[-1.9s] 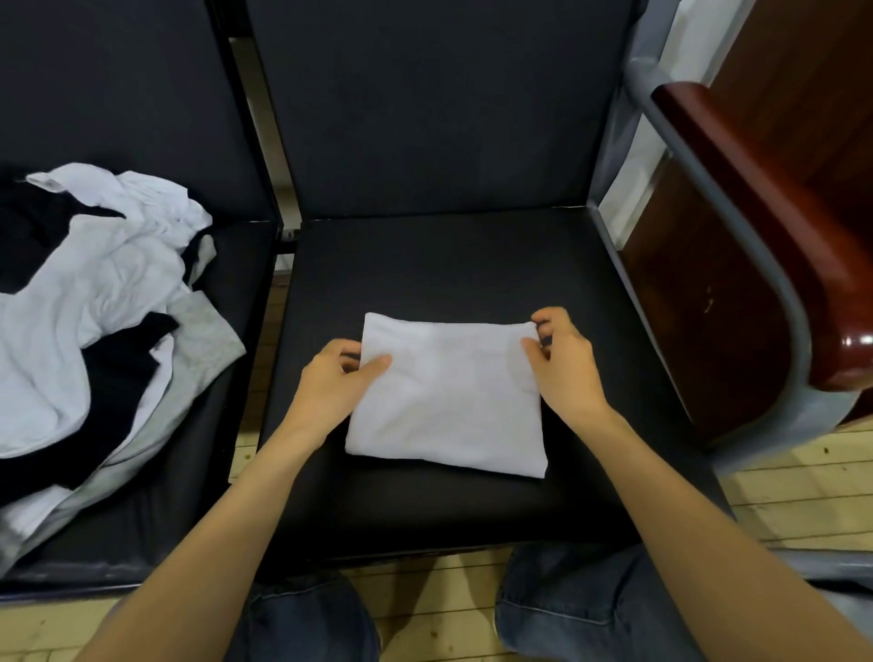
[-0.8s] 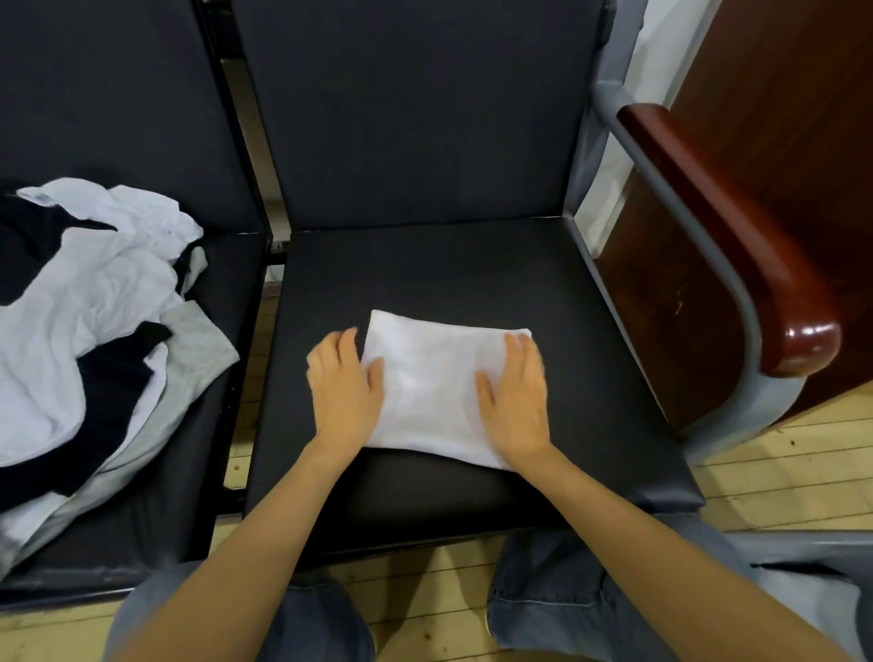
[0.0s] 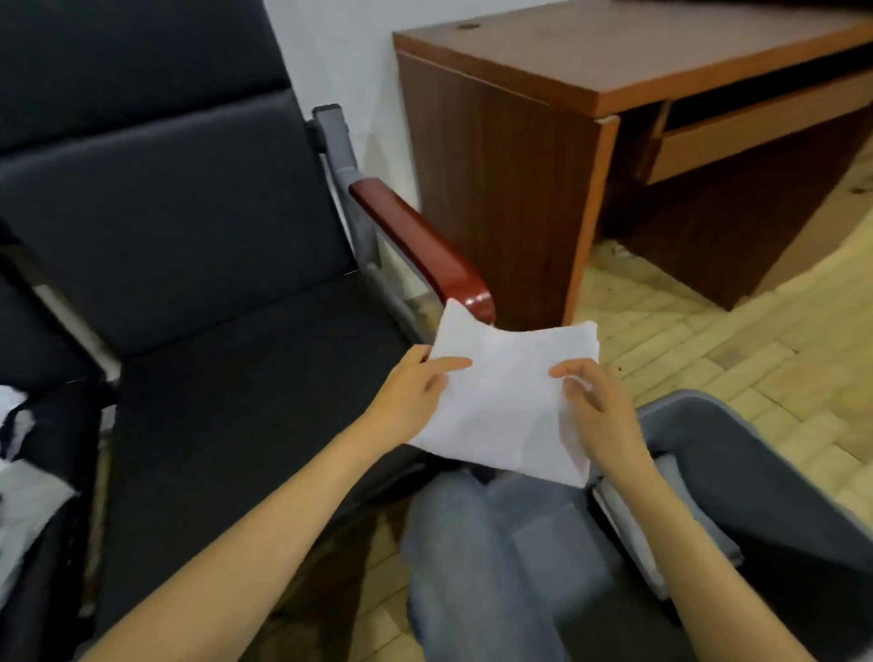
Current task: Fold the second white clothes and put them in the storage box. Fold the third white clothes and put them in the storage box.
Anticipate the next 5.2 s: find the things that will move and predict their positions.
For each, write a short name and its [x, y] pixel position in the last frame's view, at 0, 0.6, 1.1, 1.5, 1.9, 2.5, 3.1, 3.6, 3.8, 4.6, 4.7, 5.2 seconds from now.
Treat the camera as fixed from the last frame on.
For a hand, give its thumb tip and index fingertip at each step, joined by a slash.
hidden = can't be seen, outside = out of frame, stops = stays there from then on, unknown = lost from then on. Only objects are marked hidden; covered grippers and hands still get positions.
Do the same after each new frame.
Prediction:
folded white garment: [507, 396] [693, 517] [709, 508] [712, 514] [712, 514] hidden hidden hidden hidden hidden hidden hidden
white tank top: outside outside outside outside outside outside outside outside outside [226, 464] [226, 468] [220, 434]
left hand: [442, 373]/[468, 354] [631, 475]/[661, 465] [649, 492]/[653, 470] [607, 462]/[606, 448] [373, 420]/[373, 404] outside outside outside [3, 497]/[5, 492] [207, 505]/[204, 495] [192, 507]/[187, 503] [99, 382]/[110, 388]
right hand: [570, 379]/[548, 370] [724, 561]/[740, 530] [730, 549]/[749, 529] [646, 478]/[650, 455] [433, 409]/[429, 380] [7, 472]/outside outside outside [127, 422]/[111, 413] [272, 406]/[266, 393] [288, 405]/[284, 390] [334, 418]/[321, 417]

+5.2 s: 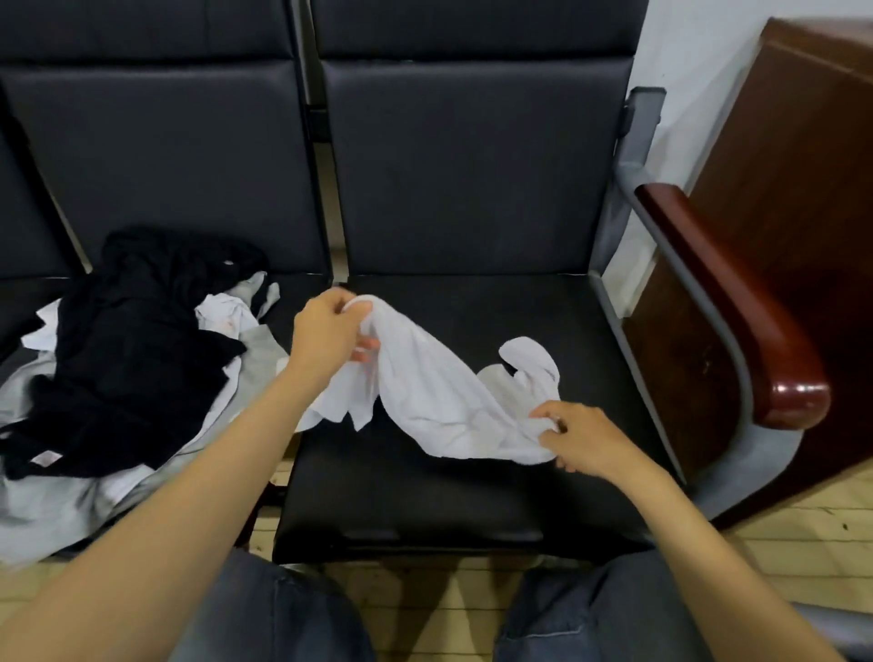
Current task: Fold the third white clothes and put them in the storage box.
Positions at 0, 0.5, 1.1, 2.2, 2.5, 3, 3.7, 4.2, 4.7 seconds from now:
white tank top: [430, 393] [540, 365] [515, 362] [459, 442] [477, 425] [482, 421] [496, 425] [484, 395] [476, 404]
left hand: [363, 300]/[368, 309] [499, 342]/[508, 332] [461, 344]/[457, 351] [378, 373]/[367, 356] [380, 377]/[374, 348] [450, 357]/[448, 335] [421, 345]/[404, 318] [449, 372]/[437, 349] [448, 362]/[442, 344]
right hand: [542, 432]/[525, 422] [584, 408]/[586, 412] [552, 349]/[551, 350] [454, 340]/[457, 344] [528, 265]/[518, 270] [495, 348]/[496, 333] [523, 313]/[538, 296] [510, 373]/[514, 357] [500, 344]/[501, 339]

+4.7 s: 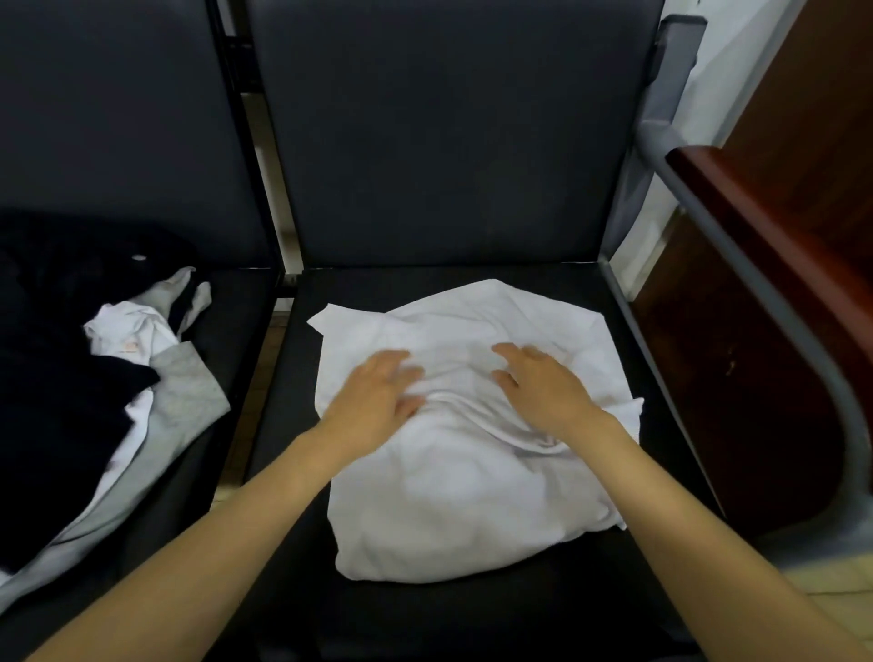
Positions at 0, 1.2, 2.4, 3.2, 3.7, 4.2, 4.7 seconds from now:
white tank top: [467, 430] [483, 451] [448, 423] [451, 416] [455, 396] [453, 363] [458, 406]
left hand: [430, 392]/[422, 363] [380, 325]/[361, 317] [393, 356]/[383, 321] [442, 372]/[418, 330] [425, 318]/[409, 294] [404, 367]/[391, 336] [370, 475]/[369, 476]
right hand: [497, 364]/[497, 355] [555, 321]/[571, 301] [510, 349]/[515, 360] [560, 307]/[566, 281] [521, 303]/[533, 279] [505, 350]/[517, 322] [555, 479]/[550, 482]

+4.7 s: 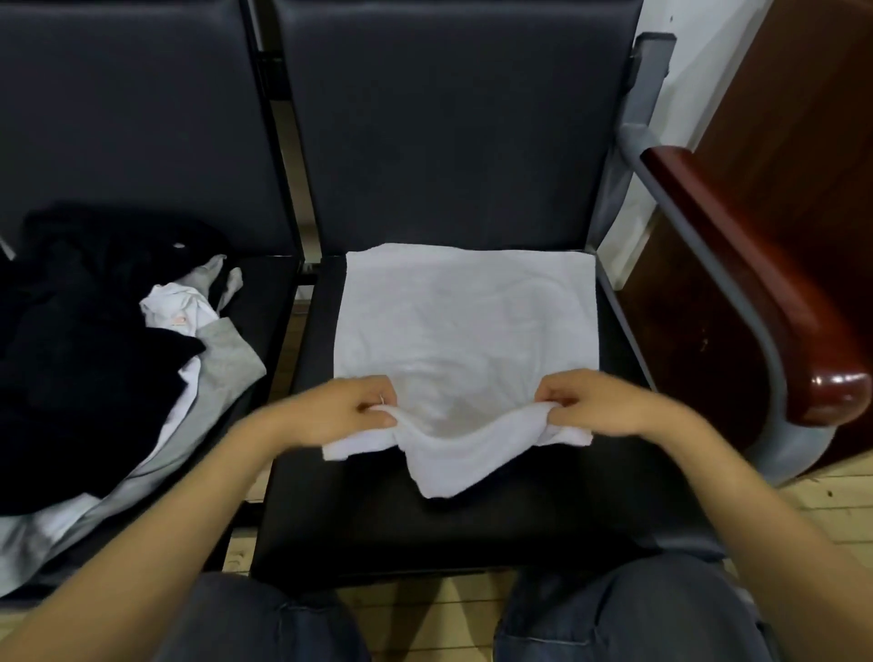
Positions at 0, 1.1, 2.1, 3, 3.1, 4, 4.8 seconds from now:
white tank top: [464, 362] [465, 329] [465, 338] [466, 374] [475, 382] outside outside
left hand: [393, 417]/[392, 418] [395, 374]/[401, 385] [360, 390]/[348, 369] [374, 451]/[363, 451] [375, 432]/[355, 417] outside outside
right hand: [543, 420]/[539, 423] [440, 406]/[462, 357] [481, 347]/[494, 343] [509, 435]/[530, 443] [545, 398]/[563, 413] outside/[710, 636] outside

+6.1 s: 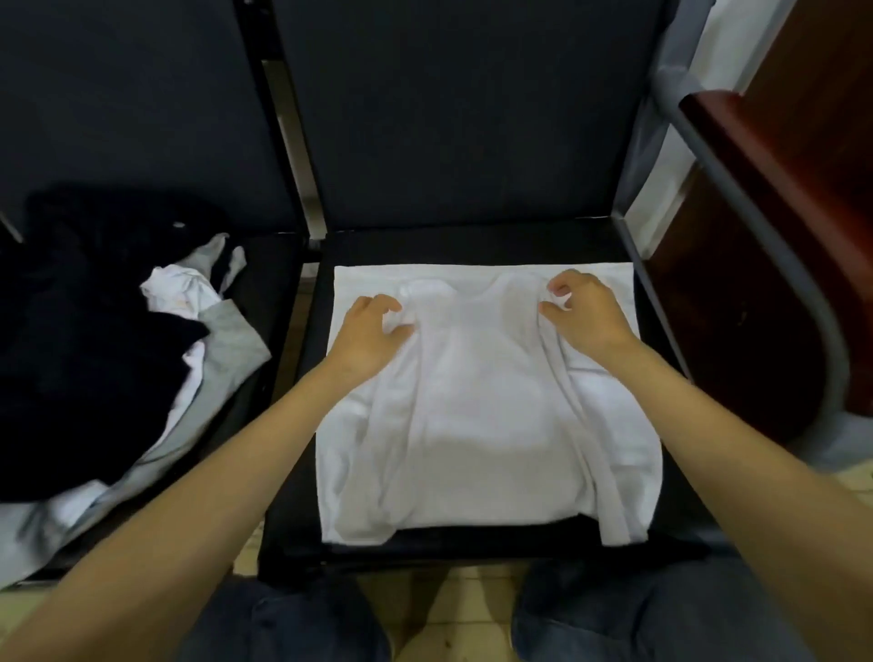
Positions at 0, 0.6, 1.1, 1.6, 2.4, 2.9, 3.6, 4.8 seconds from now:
white tank top: [484, 403] [482, 411] [486, 409] [481, 415] [479, 428] [484, 431] [480, 424] [482, 397]
left hand: [411, 321]/[398, 305] [379, 561]/[373, 527] [335, 477]/[321, 488] [318, 498]/[289, 465] [276, 509]/[294, 465] [397, 398]/[395, 403] [416, 271]/[406, 278] [435, 474]/[443, 411]
right hand: [540, 299]/[548, 285] [598, 548]/[625, 504] [680, 463]/[666, 470] [683, 471]/[685, 451] [703, 495]/[701, 455] [578, 395]/[578, 390] [545, 257]/[551, 258] [547, 432]/[547, 375]

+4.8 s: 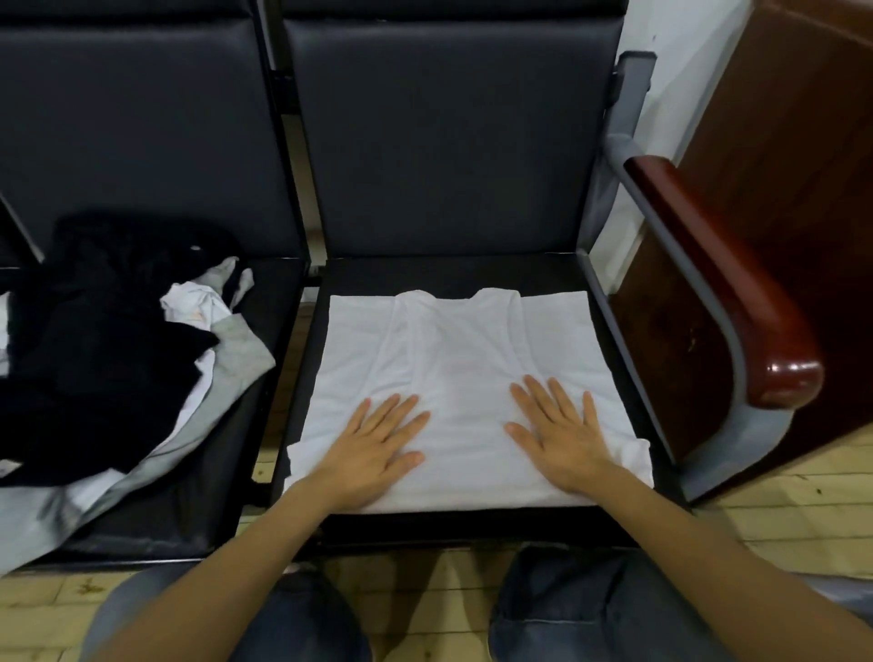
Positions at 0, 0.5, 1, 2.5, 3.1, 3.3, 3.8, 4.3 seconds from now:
left hand: [419, 454]/[427, 408] [351, 426]/[331, 406] [297, 426]/[286, 432] [392, 485]/[373, 436] [570, 479]/[553, 425] [569, 478]/[552, 424] [558, 477]/[552, 431] [469, 469]/[459, 422]
right hand: [514, 423]/[517, 379] [452, 441]/[462, 401] [379, 461]/[390, 412] [514, 449]/[511, 414] [622, 459]/[640, 478] [624, 450]/[630, 467] [637, 498]/[647, 473] [563, 486]/[559, 439]

